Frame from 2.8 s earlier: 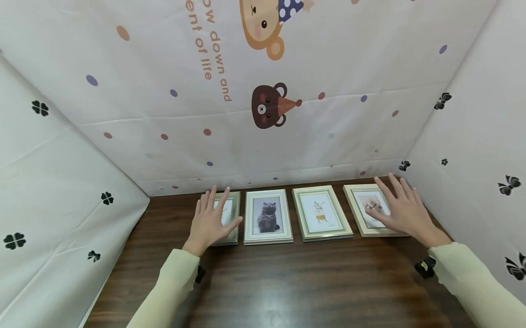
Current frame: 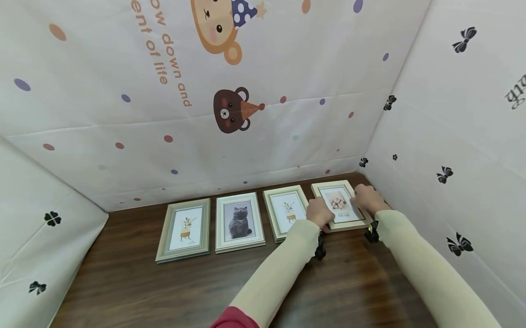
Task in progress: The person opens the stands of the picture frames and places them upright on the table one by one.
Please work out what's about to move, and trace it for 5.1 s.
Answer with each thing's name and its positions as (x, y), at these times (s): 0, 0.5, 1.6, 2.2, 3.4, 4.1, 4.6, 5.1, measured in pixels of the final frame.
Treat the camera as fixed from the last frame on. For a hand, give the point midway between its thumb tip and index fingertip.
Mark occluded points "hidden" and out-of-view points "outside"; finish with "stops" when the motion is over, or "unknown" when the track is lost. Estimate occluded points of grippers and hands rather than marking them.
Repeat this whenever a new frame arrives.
cream picture frame with flower bouquet picture: (339, 205) (339, 204) (339, 200) (341, 186) stops
left hand: (333, 218) (333, 217) (333, 216) (329, 196) (337, 193) stops
right hand: (358, 201) (358, 202) (357, 197) (361, 177) (359, 173) (360, 161) (335, 148) (329, 155)

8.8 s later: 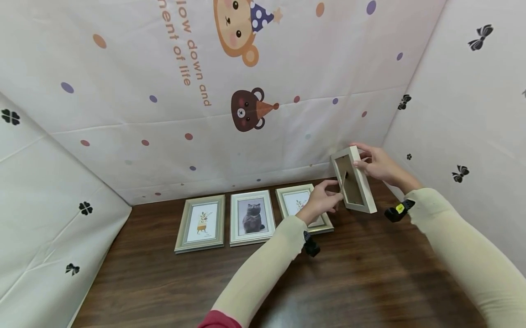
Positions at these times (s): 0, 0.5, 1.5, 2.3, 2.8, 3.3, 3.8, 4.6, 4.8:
left hand: (344, 189) (343, 190) (356, 179) (358, 186) (357, 187) (352, 186) (351, 189) (351, 179) (351, 176)
right hand: (355, 152) (355, 153) (351, 150) (348, 155) (347, 155) (365, 155) (367, 165) (380, 162) (381, 161)

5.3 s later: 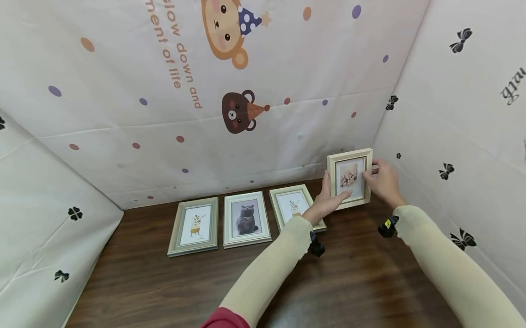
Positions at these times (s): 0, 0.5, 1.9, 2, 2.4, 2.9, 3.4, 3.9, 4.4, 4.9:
left hand: (341, 179) (340, 183) (329, 180) (325, 178) (308, 174) (289, 179) (283, 184) (278, 189) (279, 202) (281, 210)
right hand: (371, 167) (371, 171) (373, 154) (370, 151) (343, 145) (313, 153) (305, 162) (302, 177) (304, 190) (307, 198)

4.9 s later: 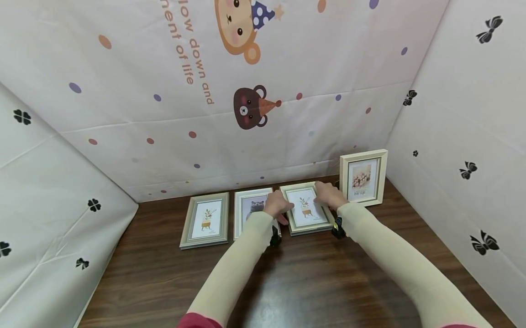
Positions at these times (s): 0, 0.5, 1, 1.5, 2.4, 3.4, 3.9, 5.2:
pale green picture frame with potted plant picture: (307, 208) (306, 207) (306, 207) (307, 206) (303, 188) (300, 182) stops
left hand: (291, 207) (292, 210) (292, 209) (294, 212) (283, 188) (283, 187) (289, 186) (294, 184)
right hand: (318, 195) (323, 200) (323, 201) (324, 202) (323, 176) (320, 168) (316, 168) (307, 151)

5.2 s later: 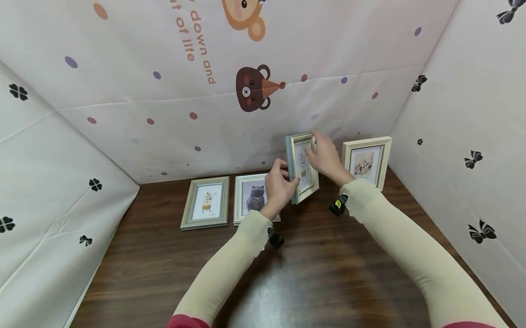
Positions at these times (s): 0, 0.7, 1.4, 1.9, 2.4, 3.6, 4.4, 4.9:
left hand: (296, 171) (296, 173) (300, 172) (298, 170) (296, 177) (304, 178) (296, 180) (293, 180)
right hand: (310, 138) (291, 140) (293, 141) (299, 140) (305, 140) (303, 144) stops

